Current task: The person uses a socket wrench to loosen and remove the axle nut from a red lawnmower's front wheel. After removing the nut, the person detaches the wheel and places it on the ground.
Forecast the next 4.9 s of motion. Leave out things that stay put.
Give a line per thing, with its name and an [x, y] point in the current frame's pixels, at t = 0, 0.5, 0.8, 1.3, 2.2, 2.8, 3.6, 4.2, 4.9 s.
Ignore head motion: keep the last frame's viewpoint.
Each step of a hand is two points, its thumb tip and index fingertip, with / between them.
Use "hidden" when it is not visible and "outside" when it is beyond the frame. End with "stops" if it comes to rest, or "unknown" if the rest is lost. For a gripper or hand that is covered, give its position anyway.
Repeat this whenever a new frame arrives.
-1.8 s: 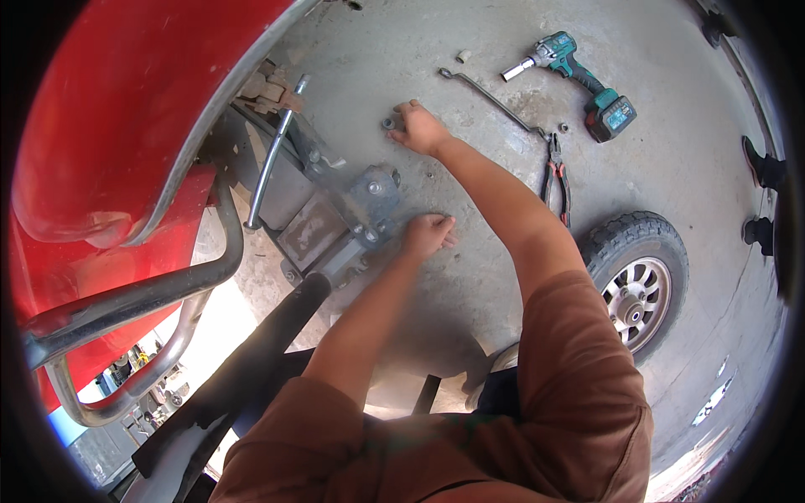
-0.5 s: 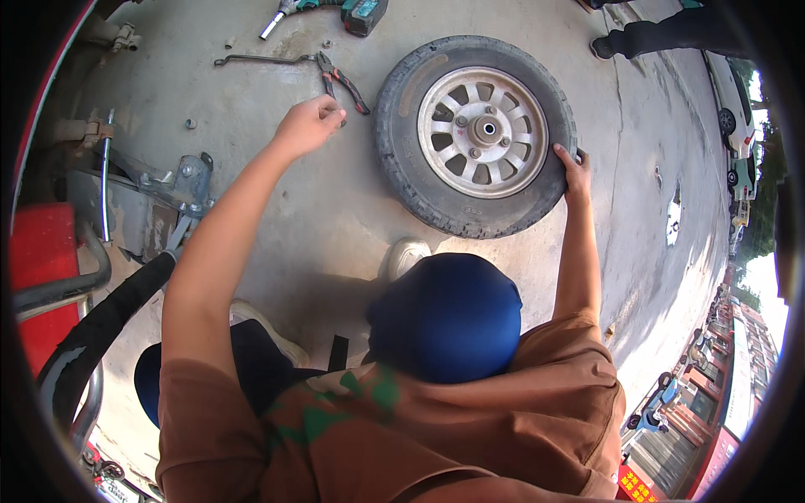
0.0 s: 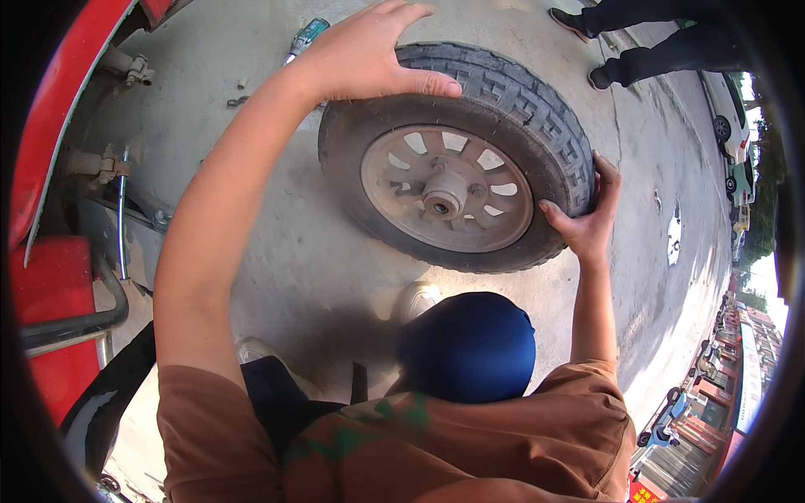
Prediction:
wheel with black tire and silver rim: [455, 161] [414, 171] [388, 207] [393, 223] [434, 337] [476, 480] hidden hidden hidden
left hand: [445, 98]/[427, 14] [427, 206]/[411, 81] [407, 284]/[324, 163] [459, 340]/[343, 317] [444, 315]/[393, 341] outside/[455, 493] unknown
right hand: [542, 201]/[591, 151] [554, 139]/[533, 108] [450, 155]/[470, 110] [367, 275]/[439, 229] [492, 374]/[475, 300] [512, 490]/[486, 455] unknown

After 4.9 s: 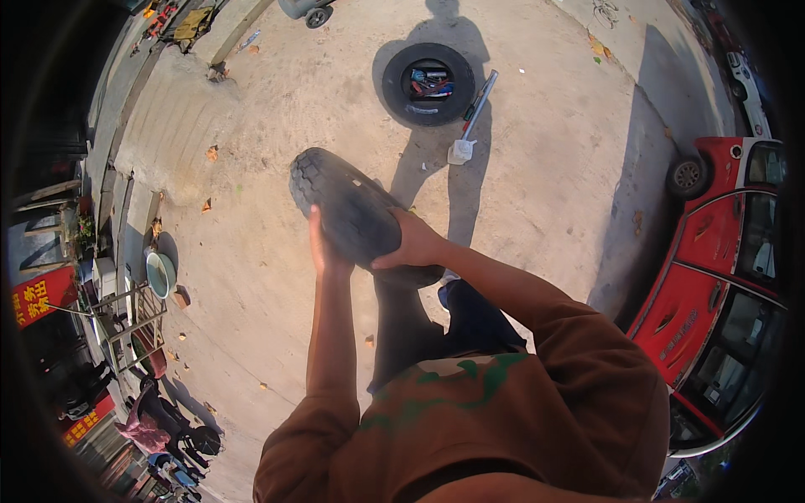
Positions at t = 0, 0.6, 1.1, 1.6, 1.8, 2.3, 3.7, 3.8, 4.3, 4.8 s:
wheel with black tire and silver rim: [358, 214] [345, 107] [351, 103] [357, 102] [359, 102] [363, 94] [331, 118] [337, 119] [376, 147] [375, 180]
black tire without rim: [428, 84] [428, 84] [428, 84] [432, 97] [430, 86] [443, 38] hidden hidden [452, 31] [452, 31]
left hand: [310, 207]/[337, 190] [342, 81]/[317, 96] [355, 91]/[323, 94] [362, 91]/[329, 92] [365, 97]/[334, 95] [374, 93]/[344, 90] [323, 94]/[311, 85] [333, 100]/[324, 89] [353, 132]/[351, 146] [349, 133]/[345, 134]
right hand: [377, 265]/[387, 214] [327, 120]/[355, 106] [431, 107]/[445, 109] [420, 138]/[426, 122] [420, 121]/[427, 106] [432, 43]/[446, 32] [325, 151]/[314, 164] [330, 158]/[318, 167] [392, 169]/[386, 194] [371, 206]/[374, 222]

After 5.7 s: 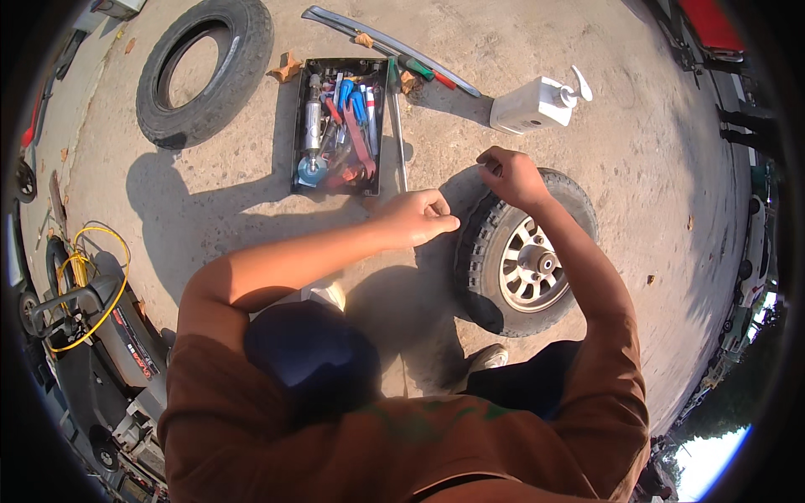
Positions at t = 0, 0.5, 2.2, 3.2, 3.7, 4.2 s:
small red-handled valve tool: [443, 79] [443, 80] [551, 279] [549, 278] [548, 277] hidden
left hand: [455, 224]/[443, 219] [166, 118]/[176, 103] [674, 426]/[681, 369] [604, 457]/[630, 424] [630, 366]/[629, 344] [468, 286]/[473, 271]
right hand: [486, 170]/[486, 161] [449, 90]/[459, 84] [528, 263]/[528, 261] [528, 264]/[526, 261] [529, 263]/[526, 257] [516, 260]/[519, 260]

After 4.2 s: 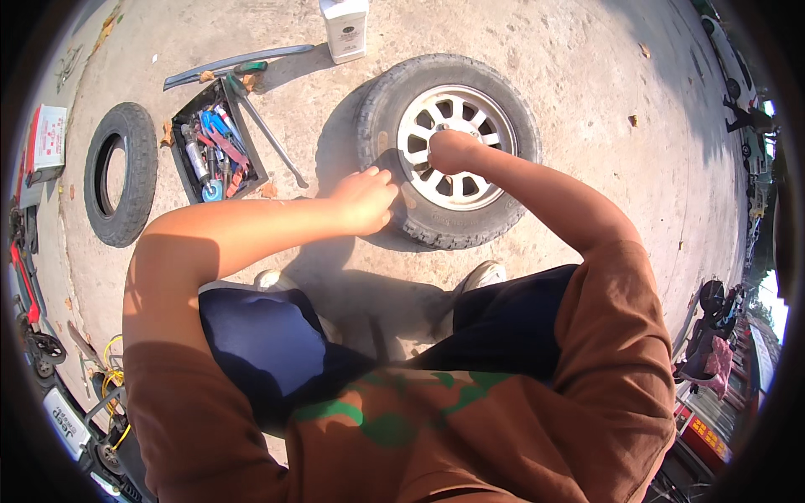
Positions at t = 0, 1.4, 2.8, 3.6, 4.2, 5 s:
left hand: [386, 213]/[385, 196] [389, 190]/[414, 184] stops

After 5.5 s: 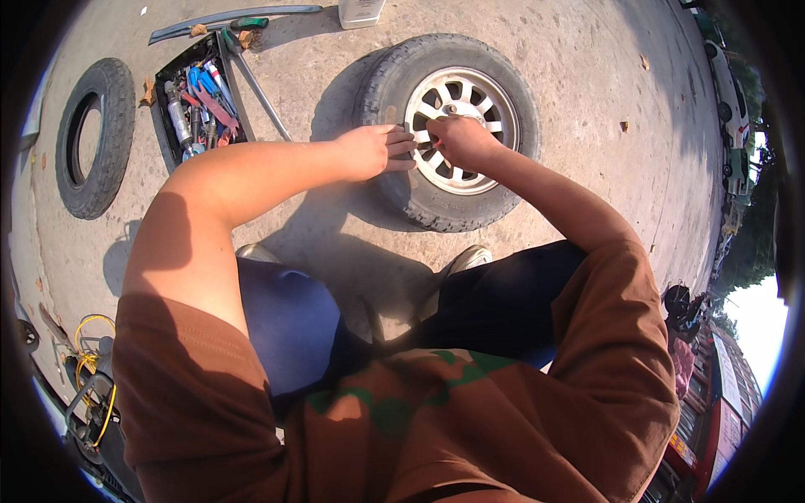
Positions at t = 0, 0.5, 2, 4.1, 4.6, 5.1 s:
small red-handled valve tool: [436, 145] hidden [441, 140] [289, 105] stops
left hand: [384, 164]/[413, 162] [385, 175]/[412, 158] [417, 140]/[425, 137] [287, 113]/[287, 104] [327, 119]/[316, 113] [420, 37]/[386, 43]
right hand: [437, 141]/[437, 132] [441, 141]/[446, 136] [438, 137]/[442, 133] [305, 113]/[311, 98] [415, 132]/[418, 123] [464, 37]/[473, 44]

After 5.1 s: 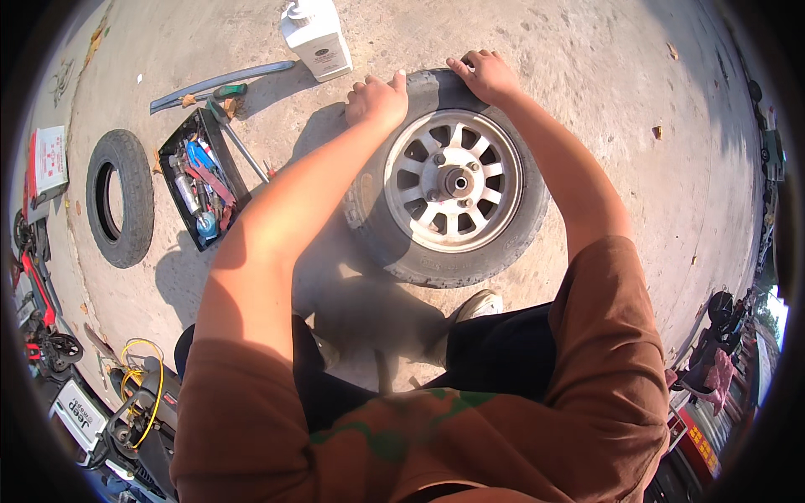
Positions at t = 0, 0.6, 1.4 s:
left hand: [399, 77]/[368, 87] [407, 90]/[391, 89] [406, 92]/[393, 92]
right hand: [450, 66]/[466, 69] [444, 84]/[457, 83] [448, 84]/[459, 85]

